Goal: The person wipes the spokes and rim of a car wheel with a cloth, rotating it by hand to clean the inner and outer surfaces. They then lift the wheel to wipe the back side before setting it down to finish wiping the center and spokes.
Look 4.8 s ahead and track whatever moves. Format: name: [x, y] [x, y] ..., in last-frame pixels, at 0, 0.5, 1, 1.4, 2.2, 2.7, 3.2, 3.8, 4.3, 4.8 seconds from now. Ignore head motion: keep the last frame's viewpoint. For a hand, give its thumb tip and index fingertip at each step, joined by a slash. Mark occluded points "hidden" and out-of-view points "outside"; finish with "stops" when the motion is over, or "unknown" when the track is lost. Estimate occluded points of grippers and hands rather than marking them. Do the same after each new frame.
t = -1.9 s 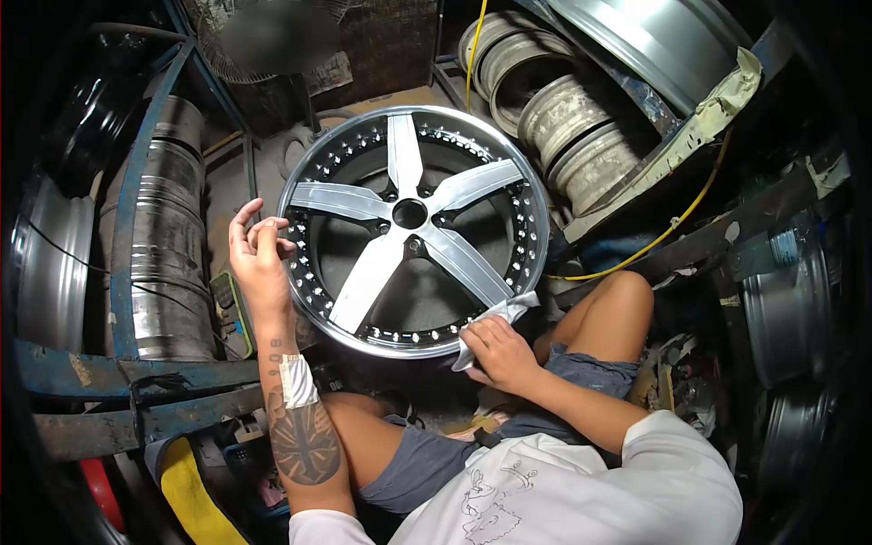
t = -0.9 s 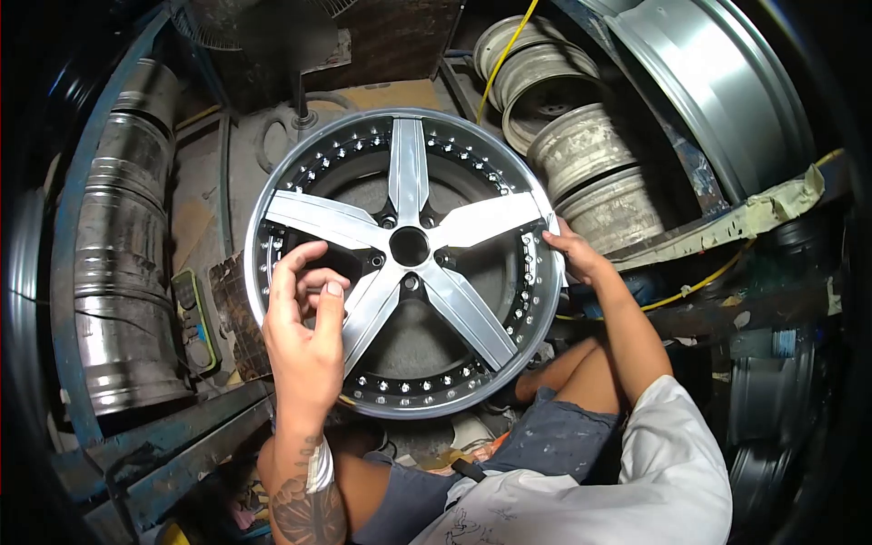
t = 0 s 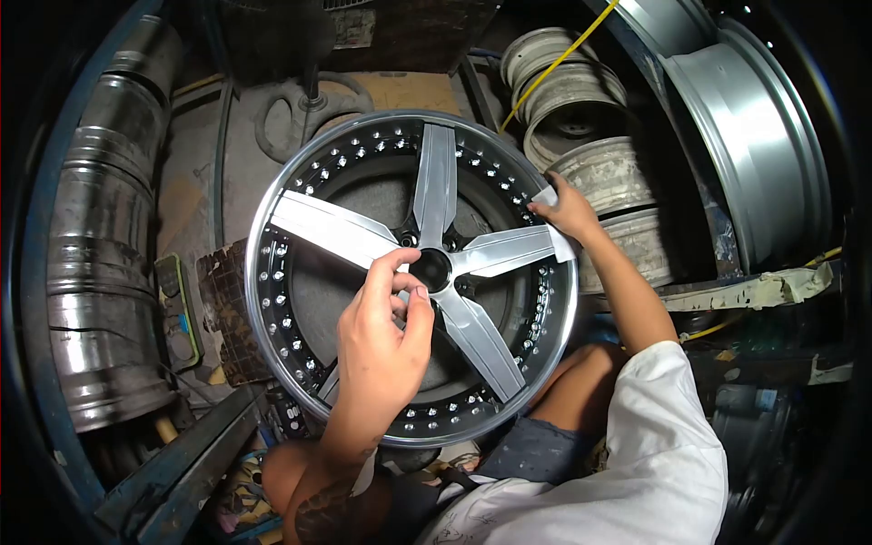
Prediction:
white wiping cloth: [552, 218] [553, 216] [542, 203] [532, 180] [524, 169] [535, 181] [546, 199] [528, 175] [530, 184] [544, 192]
left hand: [420, 292]/[412, 257] [407, 290]/[402, 254] [397, 284]/[389, 248] [397, 279]/[388, 242] [418, 276]/[404, 237] [420, 282]/[401, 238] [458, 290]/[439, 243] [419, 280]/[394, 239] [371, 293]/[347, 253] [377, 290]/[353, 248]
right hand: [533, 205]/[549, 180] [543, 217]/[555, 202] [545, 211]/[556, 196] [546, 192]/[549, 183] [540, 179]/[538, 176] [549, 200]/[556, 188] [559, 204]/[558, 199] [540, 181]/[542, 176] [521, 185]/[540, 183] [545, 199]/[556, 192]

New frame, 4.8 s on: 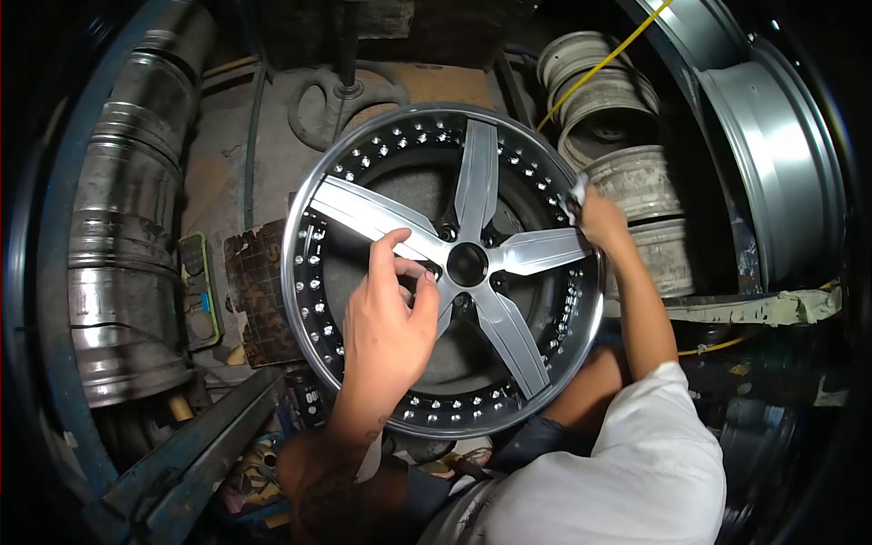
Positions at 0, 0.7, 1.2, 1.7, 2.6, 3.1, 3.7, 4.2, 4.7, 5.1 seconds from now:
white wiping cloth: [579, 195] [291, 228] [533, 141] [586, 254] [288, 305] [572, 198] [421, 429] [502, 426] [289, 355] [568, 354]
left hand: [426, 280]/[403, 237] [470, 294]/[461, 273] [484, 304]/[478, 282] [474, 335]/[469, 314] [479, 365]/[463, 359] [466, 374]/[454, 366] [230, 321]/[204, 289] [176, 352]/[149, 324] [220, 320]/[188, 290] [202, 327]/[205, 288]
right hand: [580, 203]/[591, 196] [303, 227]/[292, 228] [536, 141]/[536, 144] [601, 226]/[603, 253] [265, 307]/[287, 285] [578, 175]/[583, 197] [454, 412]/[416, 417] [524, 407]/[498, 419] [314, 358]/[286, 363] [583, 326]/[567, 346]

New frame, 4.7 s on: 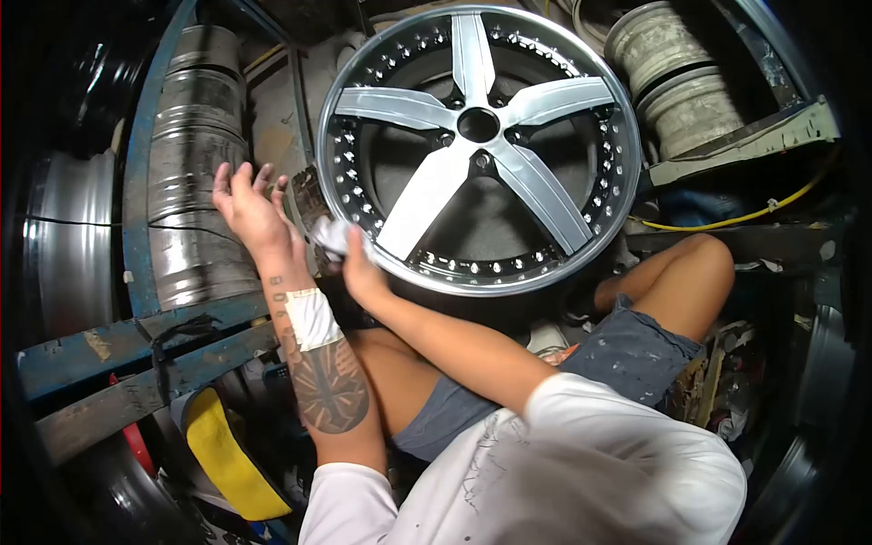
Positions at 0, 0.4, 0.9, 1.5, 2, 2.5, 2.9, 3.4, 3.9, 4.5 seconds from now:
white wiping cloth: [335, 237] [620, 217] [425, 11] [372, 284] [527, 24] [598, 244] [363, 260] [612, 238] [481, 1] [421, 281]
left hand: [242, 167]/[228, 164] [229, 172]/[235, 154] [388, 165]/[409, 158] [476, 257]/[500, 258] [500, 195]/[520, 203] [490, 284]/[497, 285] [256, 208]/[275, 210] [270, 237]/[278, 238] [428, 232]/[423, 222] [477, 252]/[473, 251]
right hand: [352, 232]/[338, 250] [627, 180]/[621, 211] [405, 3]/[434, 6] [383, 297]/[348, 292] [516, 7]/[532, 19] [606, 219]/[582, 228] [372, 237]/[350, 246] [614, 216]/[603, 234] outside/[486, 2] [395, 289]/[387, 282]

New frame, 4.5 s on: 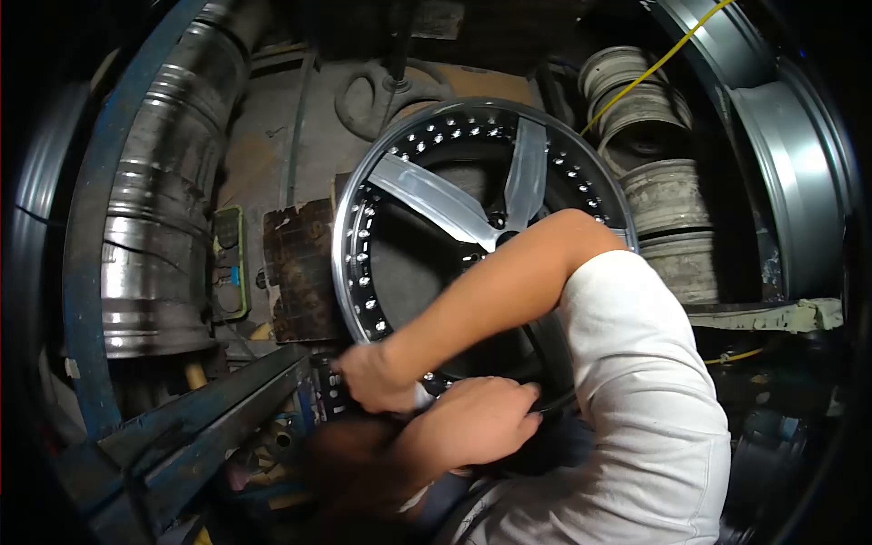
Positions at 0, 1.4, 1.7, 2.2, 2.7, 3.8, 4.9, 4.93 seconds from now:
white wiping cloth: [420, 398] [601, 349] [636, 260] [667, 254] [698, 277] [719, 306] [674, 268] [672, 268]
left hand: [532, 416]/[518, 407] [406, 314]/[410, 290] [328, 249]/[297, 232] [316, 226]/[326, 257] [363, 263]/[376, 246] [354, 334]/[354, 283] [333, 242]/[340, 268] [325, 244]/[332, 269]
right hand: [392, 402]/[380, 390] [602, 386]/[586, 382] [639, 294]/[631, 292] [666, 261]/[660, 266] [710, 273]/[698, 259] [731, 306]/[728, 280] [689, 261]/[677, 257] [688, 261]/[675, 257]

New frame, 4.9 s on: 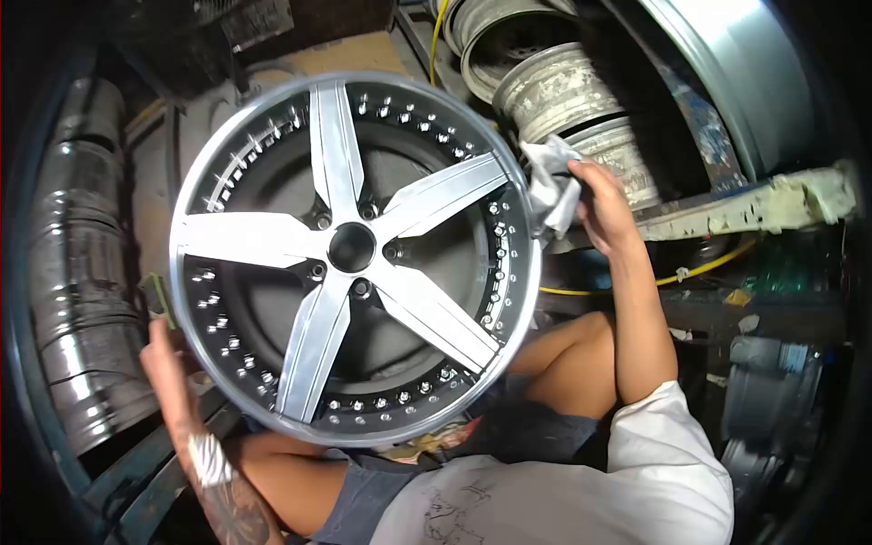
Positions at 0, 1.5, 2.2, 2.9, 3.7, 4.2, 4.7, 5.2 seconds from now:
white wiping cloth: [552, 183] [375, 378] [422, 400] [430, 344] [426, 330] [429, 340] [508, 299] [487, 303]
left hand: [157, 314]/[178, 328] [358, 381]/[392, 336] [380, 367]/[364, 299] [357, 334]/[367, 340] [386, 327]/[371, 305] [400, 329]/[382, 313] [303, 318]/[283, 268] [185, 301]/[210, 267]
right hand: [572, 165]/[554, 165] [416, 421]/[372, 320] [424, 422]/[384, 380] [423, 313]/[384, 303] [424, 315]/[393, 287] [445, 327]/[421, 306] [526, 314]/[526, 296] [516, 299]/[528, 282]

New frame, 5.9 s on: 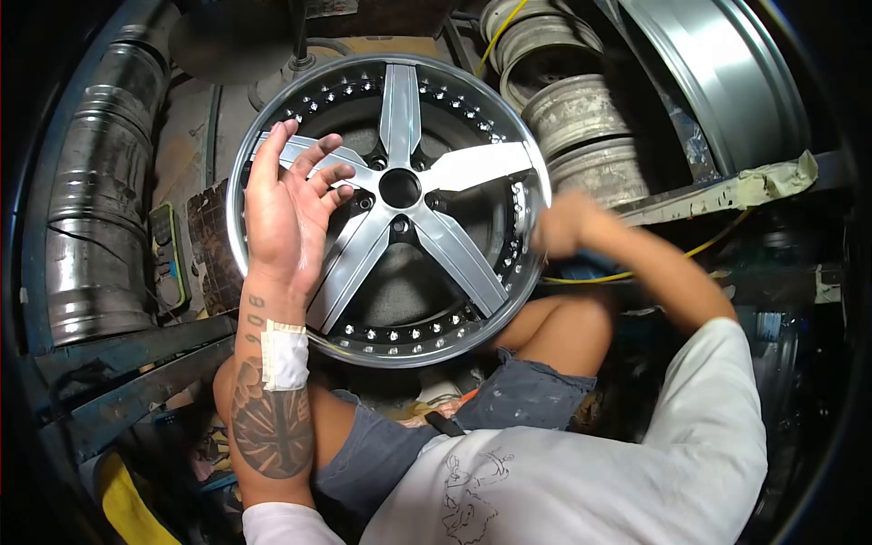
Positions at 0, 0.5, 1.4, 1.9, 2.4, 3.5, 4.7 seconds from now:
white wiping cloth: [540, 237] [540, 251] [382, 332] [330, 365] [312, 300] [269, 328] [492, 244]
left hand: [275, 130]/[303, 126] [273, 145]/[289, 141] [163, 174]/[158, 163] [137, 237]/[140, 223] [116, 251]/[120, 236] [123, 207]/[130, 193] [284, 172]/[287, 171]
right hand: [529, 269]/[535, 266] [546, 284]/[547, 263] [395, 354]/[421, 350] [332, 351]/[357, 348] [326, 288]/[340, 295] [284, 336]/[298, 327] [493, 232]/[496, 241]

